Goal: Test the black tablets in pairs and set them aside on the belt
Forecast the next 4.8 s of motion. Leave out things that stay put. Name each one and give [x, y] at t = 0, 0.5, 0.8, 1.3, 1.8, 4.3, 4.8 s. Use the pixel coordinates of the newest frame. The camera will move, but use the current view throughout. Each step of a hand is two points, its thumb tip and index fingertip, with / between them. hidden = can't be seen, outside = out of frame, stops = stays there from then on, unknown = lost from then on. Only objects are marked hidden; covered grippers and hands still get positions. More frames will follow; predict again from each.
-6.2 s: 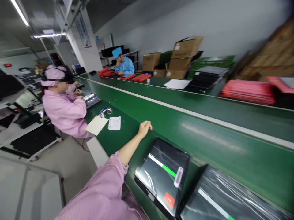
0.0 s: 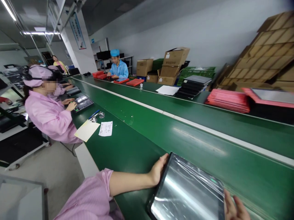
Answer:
black tablet with wrinkled film: [189, 193] [186, 189] [184, 189] [183, 192] [183, 193] [184, 186] [183, 194]
left hand: [164, 156]/[172, 154] [163, 149]/[171, 147] [164, 148]/[176, 148] [163, 149]/[168, 144] [164, 149]/[172, 148] [169, 154]/[170, 150] [167, 156]/[169, 151]

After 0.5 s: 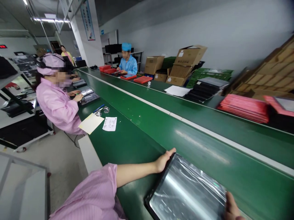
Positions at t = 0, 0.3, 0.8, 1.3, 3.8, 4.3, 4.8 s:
black tablet with wrinkled film: [188, 193] [186, 192] [185, 194] [184, 196] [187, 189] [184, 197] [184, 202]
left hand: [168, 150]/[176, 149] [170, 150]/[181, 151] [168, 150]/[173, 145] [169, 150]/[177, 150] [174, 156]/[174, 152] [172, 158]/[173, 153] [166, 170]/[179, 154]

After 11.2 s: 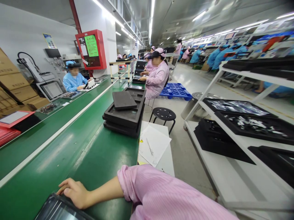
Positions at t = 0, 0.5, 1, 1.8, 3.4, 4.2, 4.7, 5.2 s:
black tablet with wrinkled film: [60, 211] [61, 213] outside outside outside stops
right hand: [63, 193]/[57, 186] [63, 191]/[57, 186] [62, 197]/[58, 183] outside outside unknown

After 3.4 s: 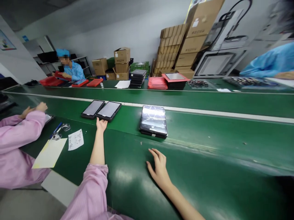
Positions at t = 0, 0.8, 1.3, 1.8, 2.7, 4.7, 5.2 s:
black tablet: [93, 108] [97, 109] [97, 109] [112, 122] [129, 167] [136, 172] [136, 172]
black tablet: [109, 110] [112, 111] [113, 112] [133, 119] [177, 186] [179, 190] [179, 190]
left hand: [97, 117]/[103, 115] [93, 119]/[98, 116] [95, 118]/[99, 116] [124, 129]/[131, 127] [136, 207]/[142, 217] [111, 186]/[117, 165] [104, 184]/[112, 159]

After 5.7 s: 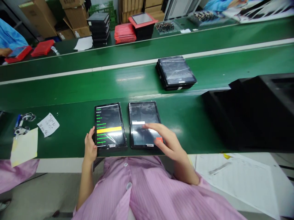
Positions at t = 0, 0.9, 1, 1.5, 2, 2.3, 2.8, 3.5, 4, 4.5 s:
left hand: [95, 147]/[92, 128] [102, 140]/[94, 124] [99, 138]/[93, 123] [121, 118]/[121, 103] [126, 122]/[127, 108] [117, 121]/[118, 108] [117, 101]/[117, 100] [119, 103]/[118, 105] [126, 109]/[128, 102] [128, 103]/[130, 103]
right hand: [154, 143]/[144, 129] [153, 129]/[150, 119] [157, 127]/[154, 119] [141, 108]/[140, 98] [143, 109]/[140, 103] [152, 105]/[149, 107] [164, 95]/[156, 103] [167, 93]/[157, 99] [157, 96]/[156, 105] [168, 92]/[155, 98]

